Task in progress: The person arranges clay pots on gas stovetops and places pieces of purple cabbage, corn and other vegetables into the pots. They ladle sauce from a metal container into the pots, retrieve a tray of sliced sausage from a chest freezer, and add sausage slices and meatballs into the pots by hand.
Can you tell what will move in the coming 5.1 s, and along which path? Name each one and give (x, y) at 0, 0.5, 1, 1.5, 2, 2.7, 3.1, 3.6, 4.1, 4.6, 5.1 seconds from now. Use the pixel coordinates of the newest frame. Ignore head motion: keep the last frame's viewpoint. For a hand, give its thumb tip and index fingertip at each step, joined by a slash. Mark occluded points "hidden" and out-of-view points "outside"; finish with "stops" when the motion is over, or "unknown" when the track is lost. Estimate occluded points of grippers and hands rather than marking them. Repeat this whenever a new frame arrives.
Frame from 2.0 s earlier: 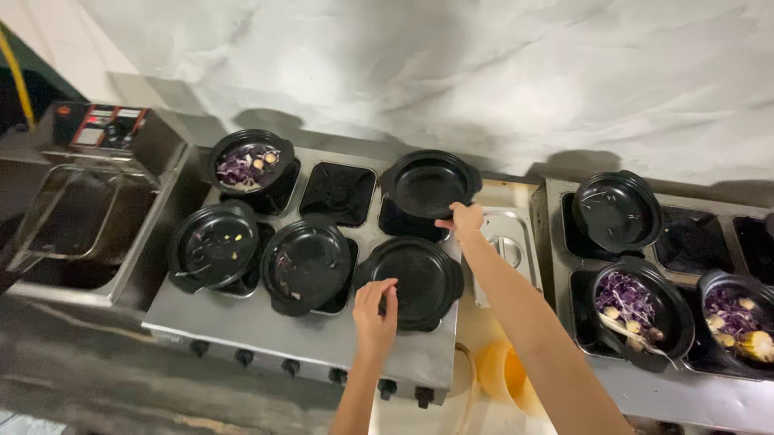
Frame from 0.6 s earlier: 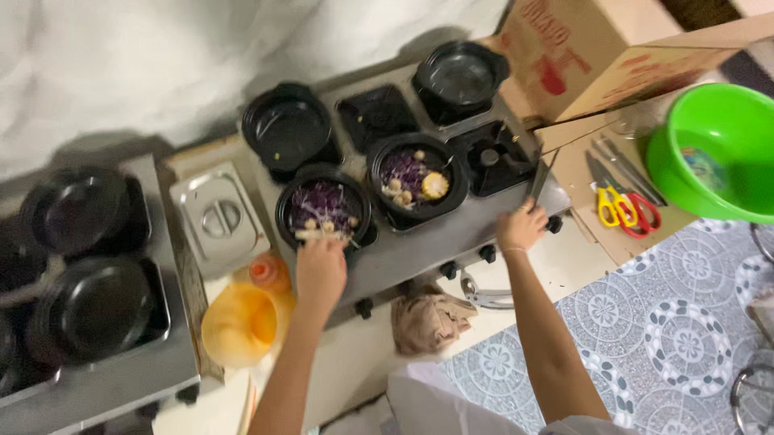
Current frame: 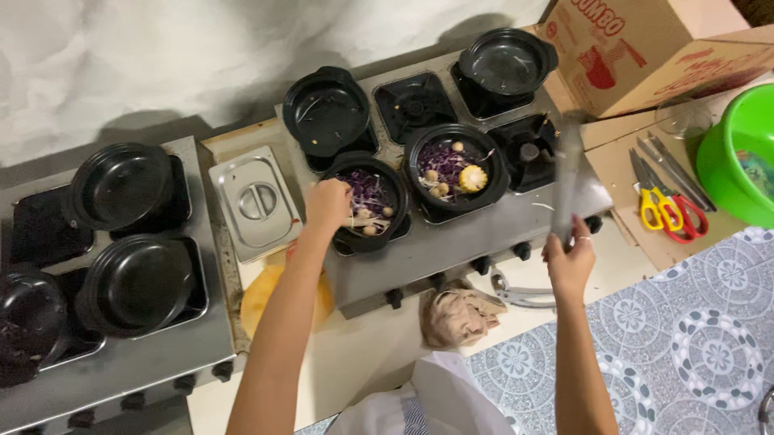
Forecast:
long metal tongs: (566, 184) (376, 220) (384, 208) (415, 213) (329, 204) (266, 204) (281, 200) (293, 199) (285, 192) (273, 211) (382, 185)
rectangular steel lid: (256, 202) (256, 202) (258, 199) (258, 192) (178, 198) (176, 219) (169, 225) (176, 222) (169, 227) (183, 227) (200, 218)
left hand: (352, 192)/(351, 189) (276, 196)/(277, 194) (279, 190)/(264, 183) (261, 179)/(257, 184) (163, 180)/(182, 179) (179, 220)/(181, 217) (171, 224)/(173, 219) (184, 222)/(184, 216) (177, 228)/(176, 224) (181, 223)/(187, 220) (200, 216)/(205, 217)
right hand: (548, 233)/(566, 212) (431, 229)/(416, 215) (424, 221)/(417, 202) (440, 245)/(442, 224) (366, 232)/(361, 206) (287, 221)/(286, 214) (302, 212)/(305, 211) (325, 204)/(321, 202) (308, 197)/(308, 197) (303, 225)/(304, 224) (425, 207)/(419, 189)

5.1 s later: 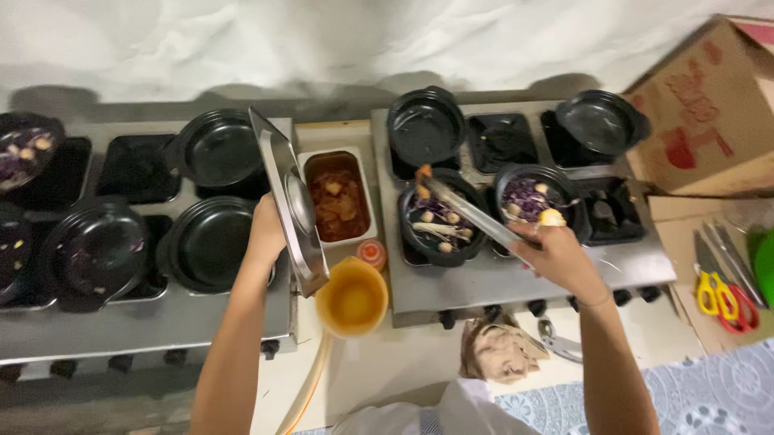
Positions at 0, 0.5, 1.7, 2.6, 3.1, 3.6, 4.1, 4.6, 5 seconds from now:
long metal tongs: (474, 215) (475, 198) (372, 195) (562, 233) (547, 232) (445, 223) (470, 245) (474, 265) (467, 281)
rectangular steel lid: (294, 203) (300, 195) (285, 195) (438, 208) (371, 188) (331, 170) (336, 196) stops
piece of orange kimchi: (423, 179) (434, 217) stops
piece of orange kimchi: hidden hidden (333, 185) (516, 192) (514, 210) stops
left hand: (300, 202)/(300, 204) (310, 193)/(312, 188) (297, 198)/(294, 186) (442, 203)/(429, 196) (378, 181)/(366, 183) (339, 160)/(329, 168) (341, 192)/(336, 194) (361, 193)/(352, 183) (382, 258)/(381, 244)
right hand: (515, 247)/(509, 228) (499, 233)/(501, 213) (389, 208)/(384, 200) (584, 270)/(581, 256) (564, 266)/(568, 254) (469, 272)/(474, 250) (479, 290)/(488, 273) (480, 295)/(483, 274) (476, 317)/(481, 295)

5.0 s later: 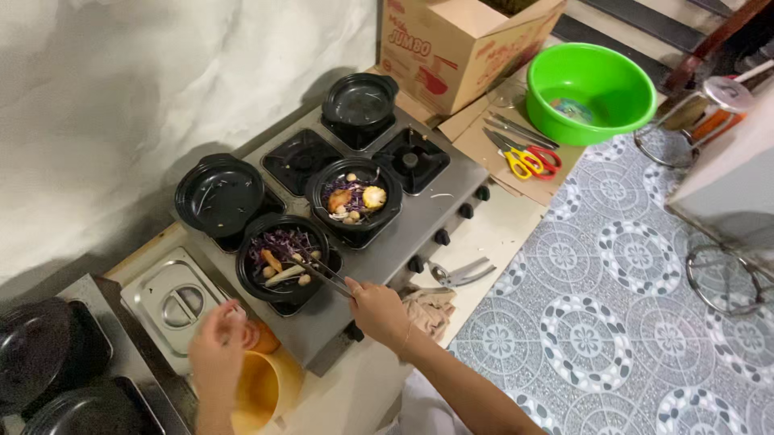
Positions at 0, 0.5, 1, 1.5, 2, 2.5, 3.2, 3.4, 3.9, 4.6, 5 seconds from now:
long metal tongs: (327, 278) (365, 262) (435, 232) (456, 183) (463, 192) hidden hidden hidden hidden hidden hidden
left hand: (239, 316)/(234, 305) (282, 386)/(286, 369) (299, 417)/(307, 398) (411, 368)/(410, 354) (458, 305)/(459, 302) (675, 312)/(687, 315) outside outside outside outside outside
right hand: (355, 300)/(349, 280) (369, 276)/(371, 256) (428, 260)/(441, 242) (446, 210)/(460, 186) (468, 225)/(475, 199) (705, 379)/(714, 370) outside outside outside outside outside

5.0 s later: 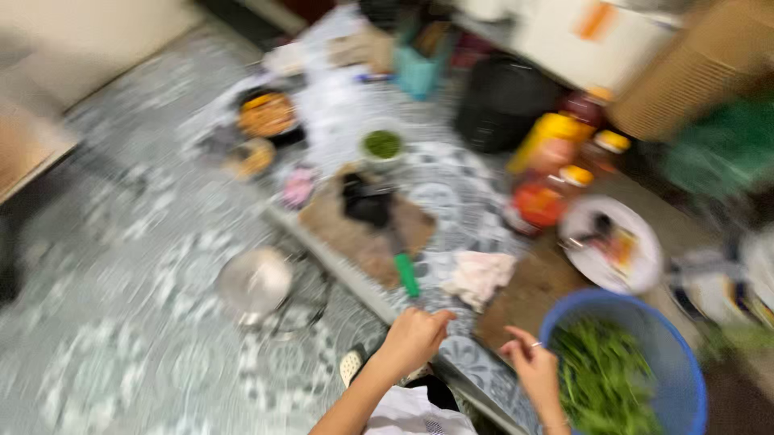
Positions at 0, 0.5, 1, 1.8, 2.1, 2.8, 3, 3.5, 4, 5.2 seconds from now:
left hand: (446, 327)/(452, 320) (198, 433)/(190, 418) outside outside unknown
right hand: (514, 342)/(510, 326) (256, 360)/(242, 352) outside outside outside unknown

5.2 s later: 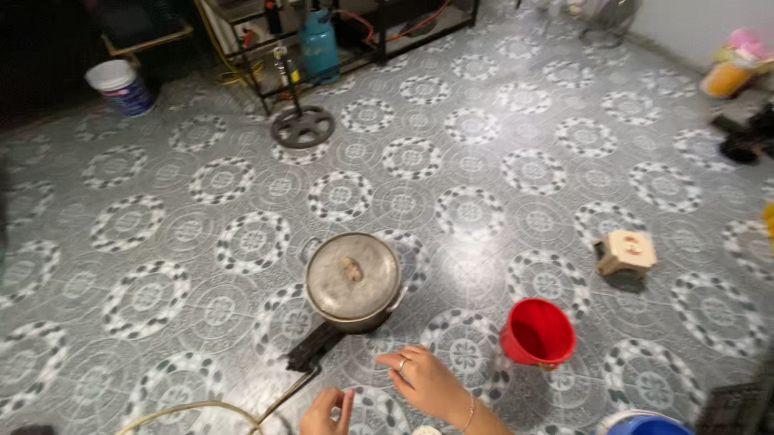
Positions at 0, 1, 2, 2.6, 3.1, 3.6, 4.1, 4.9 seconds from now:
left hand: (351, 392)/(344, 400) (371, 389)/(357, 401) outside outside unknown
right hand: (390, 373)/(379, 358) (414, 362)/(403, 350) outside outside outside unknown

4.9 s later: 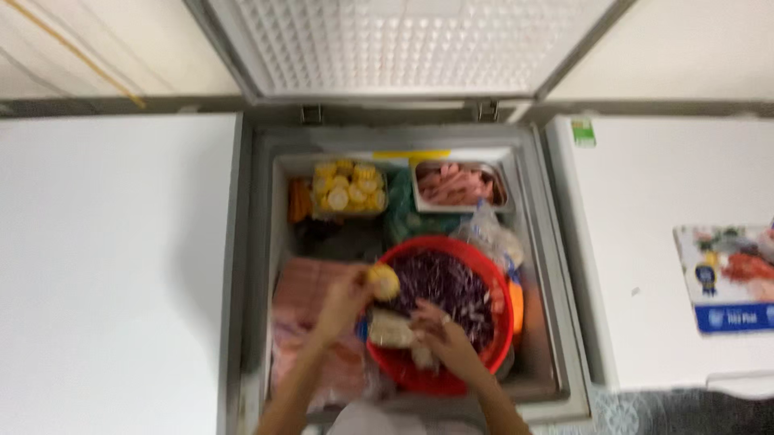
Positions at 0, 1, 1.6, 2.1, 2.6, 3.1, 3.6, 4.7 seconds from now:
slice of corn on the cob: (382, 283) (466, 361) (457, 370) (455, 370) (461, 353) (486, 276) hidden (569, 169)
steel tray of sliced sausage: (458, 186) (458, 186) (458, 186) (458, 186) (458, 186) (454, 192) (267, 224) (110, 301)
clear zip bag of food: (491, 238) (491, 238) (491, 238) (491, 238) (491, 238) (491, 238) (481, 243) (530, 142)
left hand: (375, 287)/(372, 276) (351, 365)/(342, 335) (341, 371)/(329, 351) (350, 365)/(344, 360) (407, 243)/(401, 237) (416, 197)/(406, 201) (214, 286)/(210, 287) (301, 312)/(290, 292)
right hand: (420, 334)/(415, 308) (464, 360)/(470, 349) (452, 372)/(458, 360) (453, 371)/(458, 360) (461, 355)/(464, 344) (486, 278)/(485, 274) (474, 233)/(484, 216) (539, 125)/(553, 134)

